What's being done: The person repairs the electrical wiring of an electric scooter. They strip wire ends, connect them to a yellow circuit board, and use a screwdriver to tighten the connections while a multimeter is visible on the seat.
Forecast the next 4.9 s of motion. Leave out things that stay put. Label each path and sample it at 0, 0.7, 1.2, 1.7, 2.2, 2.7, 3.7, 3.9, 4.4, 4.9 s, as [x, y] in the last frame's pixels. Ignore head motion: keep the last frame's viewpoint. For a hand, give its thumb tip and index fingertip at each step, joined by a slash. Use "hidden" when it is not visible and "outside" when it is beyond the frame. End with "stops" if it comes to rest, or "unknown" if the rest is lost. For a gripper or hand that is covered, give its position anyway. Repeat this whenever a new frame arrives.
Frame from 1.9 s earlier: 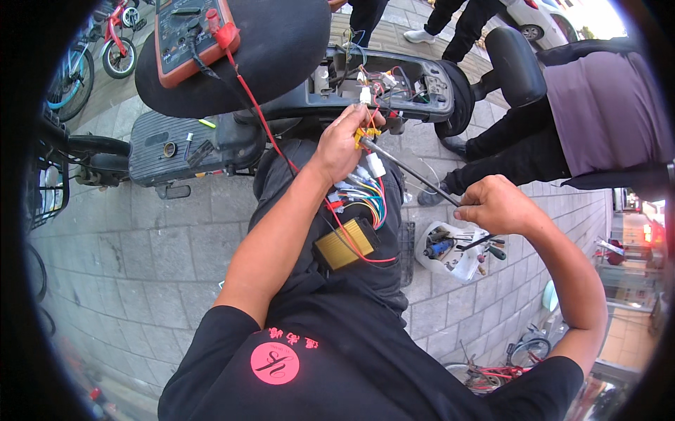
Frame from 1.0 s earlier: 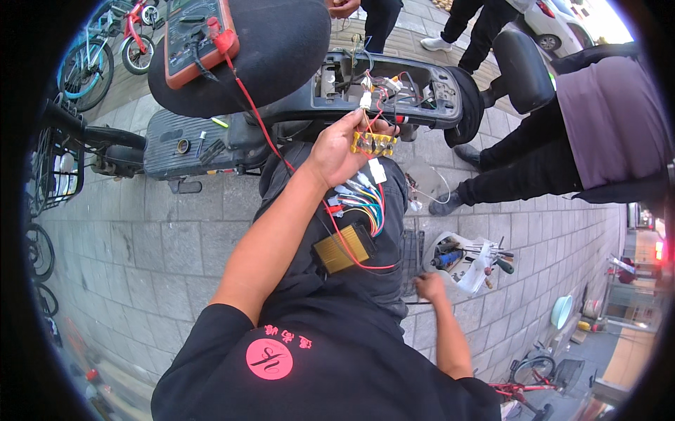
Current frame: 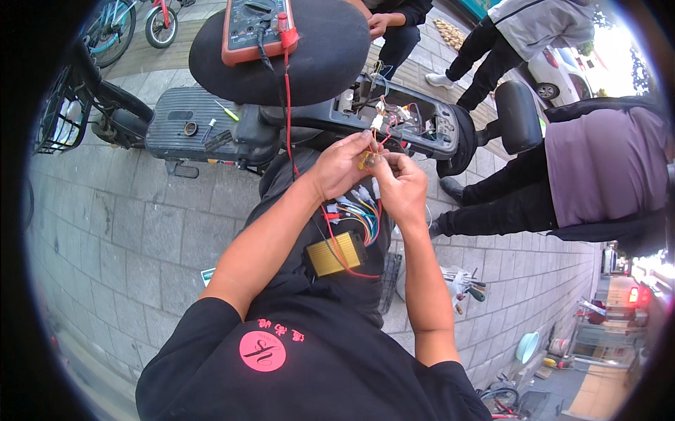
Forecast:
yellow terminal board: [370, 160] [375, 164] [370, 163] [366, 166] [390, 165] [388, 164] [386, 163] [392, 163] [384, 166] [383, 165]
left hand: [367, 134]/[376, 145] [361, 142]/[366, 146] [363, 138]/[364, 143] [368, 148]/[362, 148] [366, 142]/[367, 145] [367, 142]/[370, 147] stops
right hand: [378, 160]/[378, 158] [390, 159]/[387, 160] [378, 148]/[379, 147] [377, 149]/[374, 154] [387, 174]/[393, 173] [385, 170]/[388, 165] stops

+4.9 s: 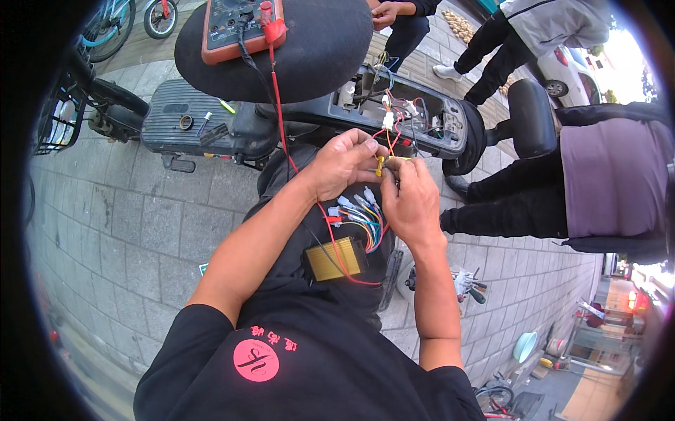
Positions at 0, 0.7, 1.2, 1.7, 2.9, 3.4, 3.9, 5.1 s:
small metal nut: hidden hidden [404, 130] [329, 16] stops
right hand: [388, 173]/[392, 165] [387, 174]/[394, 168] [404, 141]/[409, 129] [351, 13]/[360, 2] [396, 150]/[401, 154] [386, 145]/[392, 144] [385, 145]/[380, 152] [384, 143]/[378, 147]

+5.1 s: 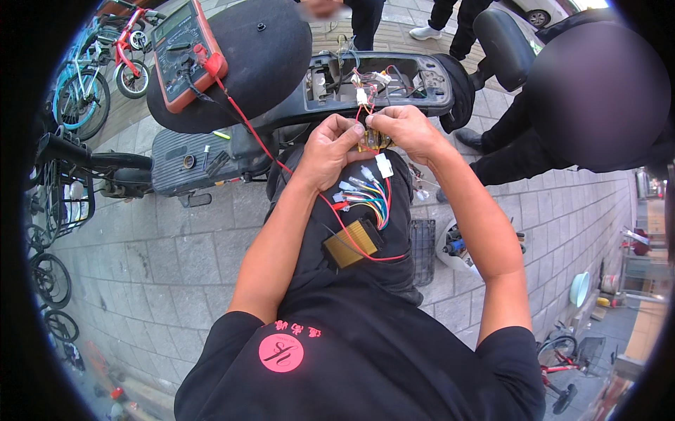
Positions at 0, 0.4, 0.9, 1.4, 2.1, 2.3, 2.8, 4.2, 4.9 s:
left hand: [359, 125]/[356, 129] [358, 126]/[355, 129] [351, 123]/[355, 124] [354, 122]/[363, 122] [354, 123]/[364, 123] [360, 123]/[370, 125] [357, 119]/[366, 123] [349, 121]/[361, 125] [349, 121]/[361, 125]
right hand: [368, 119]/[365, 126] [368, 121]/[366, 126] [367, 117]/[364, 124] [366, 119]/[367, 119] [364, 142]/[369, 139] [371, 137]/[384, 135] [372, 143]/[377, 134] [379, 152]/[385, 155] [375, 146]/[378, 158]

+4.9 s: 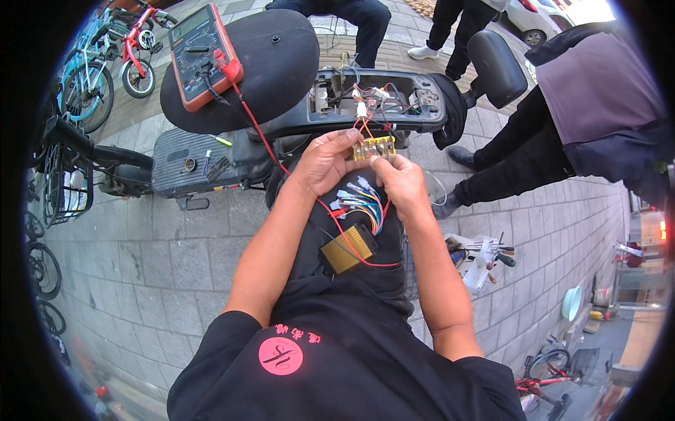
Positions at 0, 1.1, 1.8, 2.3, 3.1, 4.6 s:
left hand: [349, 133]/[360, 137] [356, 136]/[364, 137] [352, 134]/[361, 136] [353, 134]/[362, 134] [367, 141]/[368, 142] [372, 141]/[371, 144]

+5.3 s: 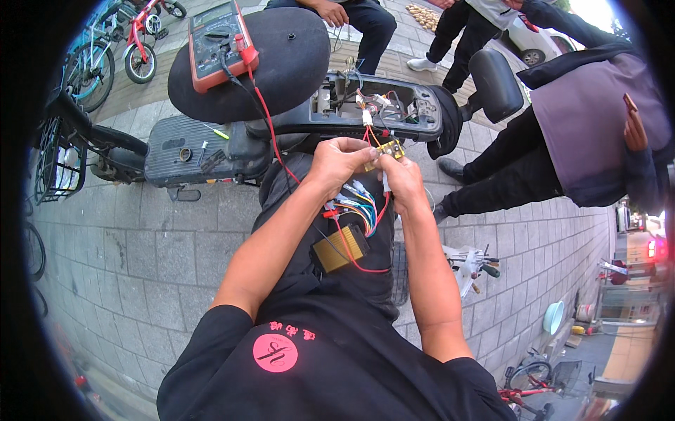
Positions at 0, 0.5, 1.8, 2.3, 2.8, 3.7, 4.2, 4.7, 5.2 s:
left hand: [375, 149]/[371, 148] [376, 149]/[369, 142] [375, 152]/[366, 147] [376, 152]/[368, 146] [375, 151]/[367, 145] [371, 143]/[377, 149] [362, 136]/[368, 143] [373, 134]/[378, 140] [369, 133]/[374, 138]
right hand: [377, 159]/[376, 164] [378, 159]/[380, 163] [381, 170]/[380, 159] [378, 166]/[383, 161] [377, 164]/[384, 163] [377, 158]/[387, 156] [379, 156]/[389, 156] [376, 158]/[384, 158] [374, 161]/[382, 159]

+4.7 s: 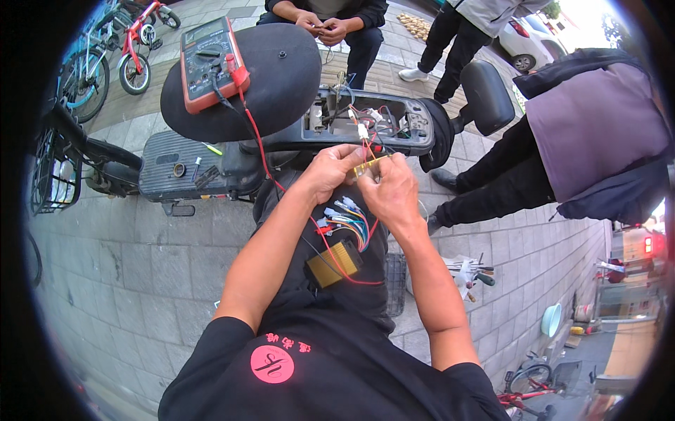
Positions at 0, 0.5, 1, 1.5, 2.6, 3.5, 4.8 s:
left hand: [365, 149]/[370, 155] [361, 148]/[366, 153] [366, 138]/[359, 135] [373, 145]/[353, 134] [372, 132]/[358, 138] [365, 148]/[360, 148] [369, 152]/[371, 156]

